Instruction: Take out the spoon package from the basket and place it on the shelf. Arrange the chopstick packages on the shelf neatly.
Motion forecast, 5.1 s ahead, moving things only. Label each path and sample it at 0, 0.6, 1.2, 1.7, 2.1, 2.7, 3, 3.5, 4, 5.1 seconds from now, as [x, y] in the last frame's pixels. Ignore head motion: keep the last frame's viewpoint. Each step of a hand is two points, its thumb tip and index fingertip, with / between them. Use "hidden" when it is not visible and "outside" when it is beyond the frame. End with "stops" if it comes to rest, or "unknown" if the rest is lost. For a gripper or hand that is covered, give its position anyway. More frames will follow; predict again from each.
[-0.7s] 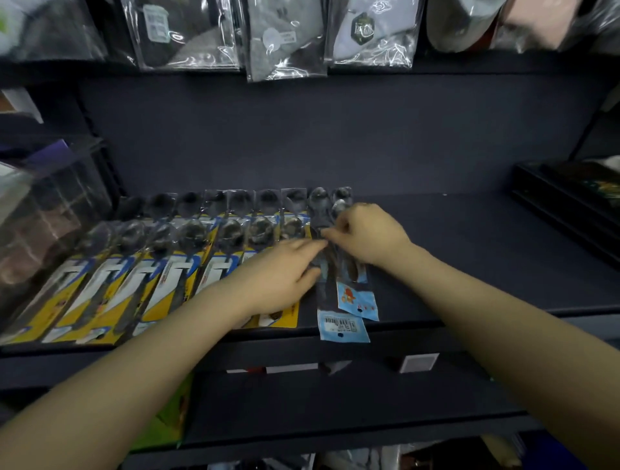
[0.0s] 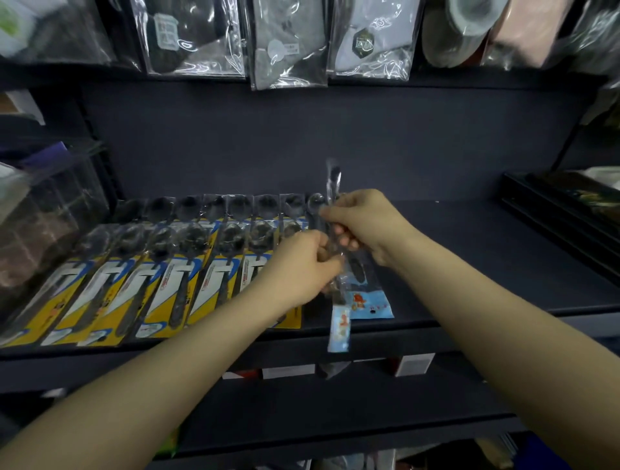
spoon package with blue label: [337, 260] [324, 276] [324, 283] [324, 282] [322, 281] [320, 287] [320, 288] [319, 279] stops
spoon package with blue label: [359, 267] [359, 267] [351, 264] [351, 278] [353, 278] [361, 292] [356, 292] [359, 274] stops
stack of chopstick packages: [573, 215] [573, 215] [573, 215] [573, 215] [573, 215] [573, 215] [573, 215] [573, 215] outside outside
left hand: [344, 254]/[340, 256] [333, 268]/[334, 252] [334, 274]/[327, 243] [331, 276]/[327, 245] [349, 289]/[363, 260] [350, 297]/[350, 249] [349, 303]/[343, 253] [381, 250]/[384, 231] [608, 262]/[591, 232] outside
right hand: [322, 210]/[332, 222] [324, 219]/[337, 222] [337, 265]/[344, 235] [344, 264]/[348, 265] [336, 216]/[337, 209] [323, 224]/[322, 209] [339, 207]/[329, 202] [384, 220]/[378, 221] outside outside

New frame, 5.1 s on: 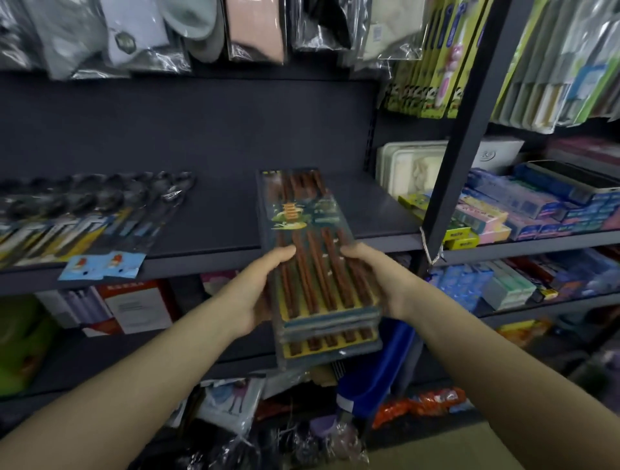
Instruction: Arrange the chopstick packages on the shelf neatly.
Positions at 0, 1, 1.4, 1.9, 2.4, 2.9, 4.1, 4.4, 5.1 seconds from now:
stack of chopstick packages: [312, 260] [313, 98] [317, 99] [313, 95] [318, 100] [325, 107] [344, 176] [352, 165] [365, 166]
left hand: [301, 250]/[307, 261] [309, 161]/[275, 113] [316, 102]/[273, 50] [309, 106]/[273, 54] [315, 157]/[273, 98] [317, 153]/[300, 113] [343, 191]/[315, 174] [354, 177]/[326, 163] [364, 183]/[341, 172]
right hand: [333, 250]/[324, 260] [314, 147]/[323, 131] [321, 86]/[341, 38] [294, 75]/[290, 6] [315, 117]/[337, 69] [320, 93]/[340, 59] [364, 256]/[354, 201] [370, 230]/[358, 178] [374, 230]/[370, 180]

